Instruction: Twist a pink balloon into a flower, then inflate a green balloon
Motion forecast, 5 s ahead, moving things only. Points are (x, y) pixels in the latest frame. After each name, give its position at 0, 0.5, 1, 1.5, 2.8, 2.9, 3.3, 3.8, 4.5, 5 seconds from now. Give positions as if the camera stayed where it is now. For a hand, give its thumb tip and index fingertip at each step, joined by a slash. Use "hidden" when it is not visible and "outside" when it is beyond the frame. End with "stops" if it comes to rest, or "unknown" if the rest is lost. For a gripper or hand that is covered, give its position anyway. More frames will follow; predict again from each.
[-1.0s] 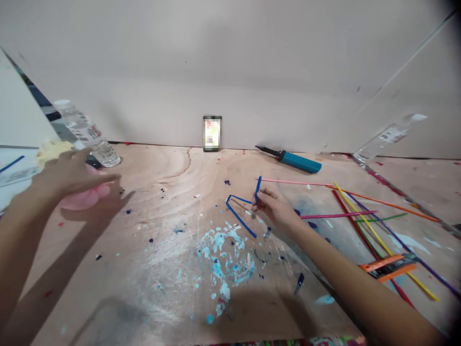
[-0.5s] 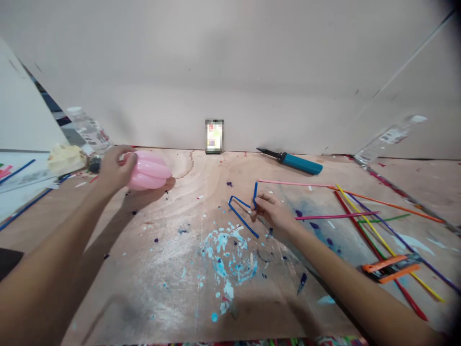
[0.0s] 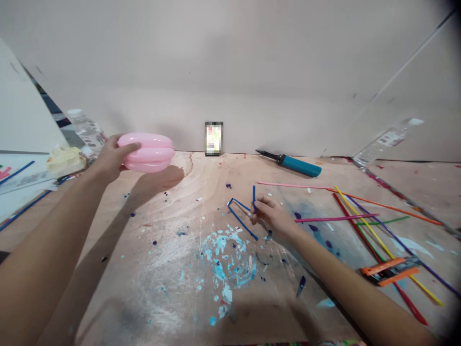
pink twisted balloon flower: (146, 153) (188, 180) (177, 166) hidden (121, 166) stops
uninflated blue balloon: (232, 200) (232, 216) (232, 216) (232, 216) (232, 216) (232, 216) (232, 216) (232, 216) (231, 214) (230, 212)
uninflated light pink balloon: (292, 185) (292, 185) (292, 185) (292, 185) (292, 185) (292, 185) (294, 188) (300, 198) (257, 288) (163, 258)
left hand: (144, 146)/(137, 137) (168, 167)/(182, 168) (156, 157)/(165, 156) unknown
right hand: (254, 202)/(254, 204) (206, 178)/(211, 153) (210, 162)/(212, 160) (234, 183)/(232, 181) (291, 181)/(290, 176) (289, 187)/(287, 183) (277, 187)/(277, 184) (267, 189)/(264, 184) (209, 213)/(210, 217) (229, 217)/(233, 214)

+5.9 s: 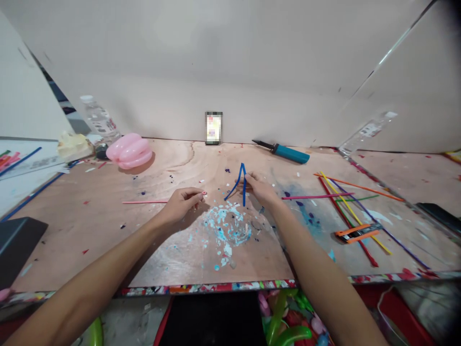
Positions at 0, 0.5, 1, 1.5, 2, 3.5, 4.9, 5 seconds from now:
uninflated blue balloon: (242, 174) (237, 187) (234, 194) (242, 194) (239, 201) (193, 163) stops
uninflated light pink balloon: (153, 202) (157, 201) (160, 182) (215, 183) stops
green balloon: (357, 198) (357, 198) (357, 198) (357, 198) (357, 198) (241, 174) (200, 205) (202, 206)
blue and black balloon pump: (284, 152) (284, 152) (284, 152) (284, 152) (284, 152) (284, 152) (253, 204) (253, 213)
left hand: (205, 195)/(207, 197) (210, 199)/(211, 202) (211, 146)/(212, 149) (236, 194)/(242, 184) (241, 190)/(244, 190) (245, 180)/(249, 180) (206, 182)/(205, 196) (207, 190)/(208, 197)
right hand: (245, 175)/(243, 180) (258, 177)/(256, 174) (237, 189)/(236, 187) (237, 185)/(236, 189) (247, 194)/(243, 192) (242, 165)/(240, 175) (250, 188)/(247, 169) (248, 189)/(242, 174)

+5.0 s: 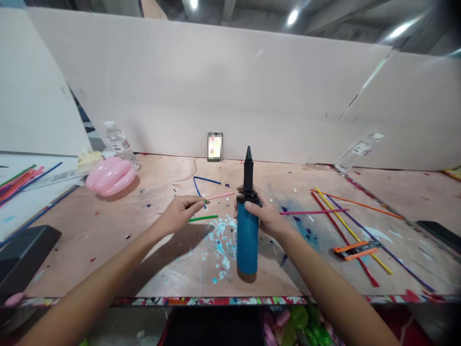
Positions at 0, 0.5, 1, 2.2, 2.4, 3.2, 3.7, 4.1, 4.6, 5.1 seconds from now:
green balloon: (202, 218) (200, 210) (200, 212) (206, 185) (197, 185) (181, 156) (158, 163) (157, 164) (156, 164) (152, 174)
blue and black balloon pump: (248, 225) (257, 216) (260, 220) (237, 210) (220, 218) (179, 219) (164, 222) (163, 223) (167, 225) (157, 242)
left hand: (206, 202)/(207, 209) (203, 207)/(206, 208) (205, 216)/(209, 216) (218, 163)/(218, 163) unknown
right hand: (242, 202)/(237, 189) (234, 220)/(232, 212) (230, 224)/(232, 216) (216, 158)/(217, 172) (208, 144)/(206, 166) (186, 146)/(185, 156) (168, 161)/(164, 159) (174, 162)/(170, 163) (178, 158)/(171, 161) (182, 172)/(179, 177)

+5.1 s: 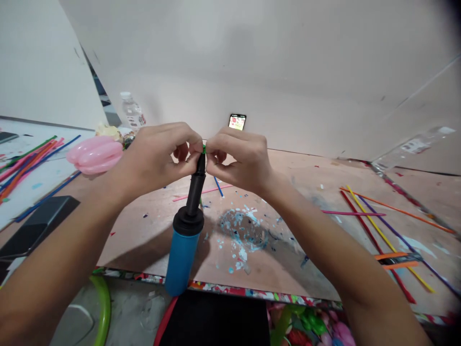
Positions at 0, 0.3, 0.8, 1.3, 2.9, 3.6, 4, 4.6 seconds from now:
green balloon: (204, 149) (203, 154) (207, 160) (200, 161) (186, 160) (208, 207) (219, 180) (188, 165)
blue and black balloon pump: (187, 235) (187, 241) (189, 242) (183, 248) (176, 253) (179, 241) (179, 239) (179, 183)
left hand: (192, 154)/(196, 156) (189, 162)/(191, 164) (182, 183)/(187, 190) (185, 170)/(195, 168) (176, 176)/(196, 185) (193, 155)/(189, 160) (187, 154)/(196, 154) (156, 126)/(151, 130)
right hand: (214, 154)/(210, 160) (213, 163)/(210, 169) (221, 174)/(215, 184) (213, 171)/(207, 181) (203, 179)/(200, 189) (199, 168)/(196, 172) (201, 163)/(198, 156) (176, 200)/(179, 190)

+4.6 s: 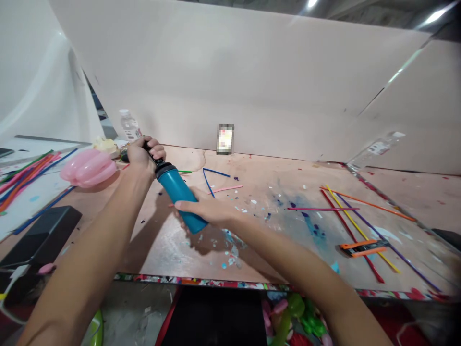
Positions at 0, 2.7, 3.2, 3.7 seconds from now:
green balloon: (183, 172) (145, 212) (118, 201) (77, 171)
blue and black balloon pump: (175, 187) (195, 329) (192, 331) outside
left hand: (154, 139)/(150, 143) (166, 241)/(166, 249) (155, 242)/(156, 249) (119, 213)/(109, 225)
right hand: (173, 200)/(175, 193) outside/(207, 315) unknown

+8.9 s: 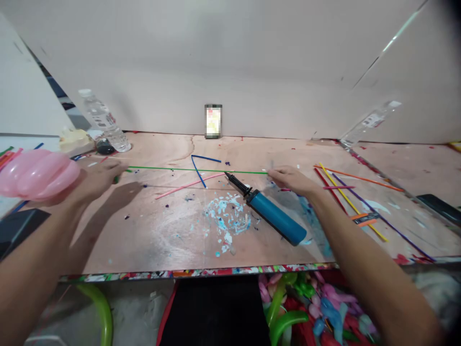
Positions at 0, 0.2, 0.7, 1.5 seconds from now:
green balloon: (196, 170) (196, 172) (199, 167) (195, 187)
right hand: (264, 172)/(269, 184) (219, 170)/(223, 180) (206, 180)/(210, 186) (211, 179)/(198, 192)

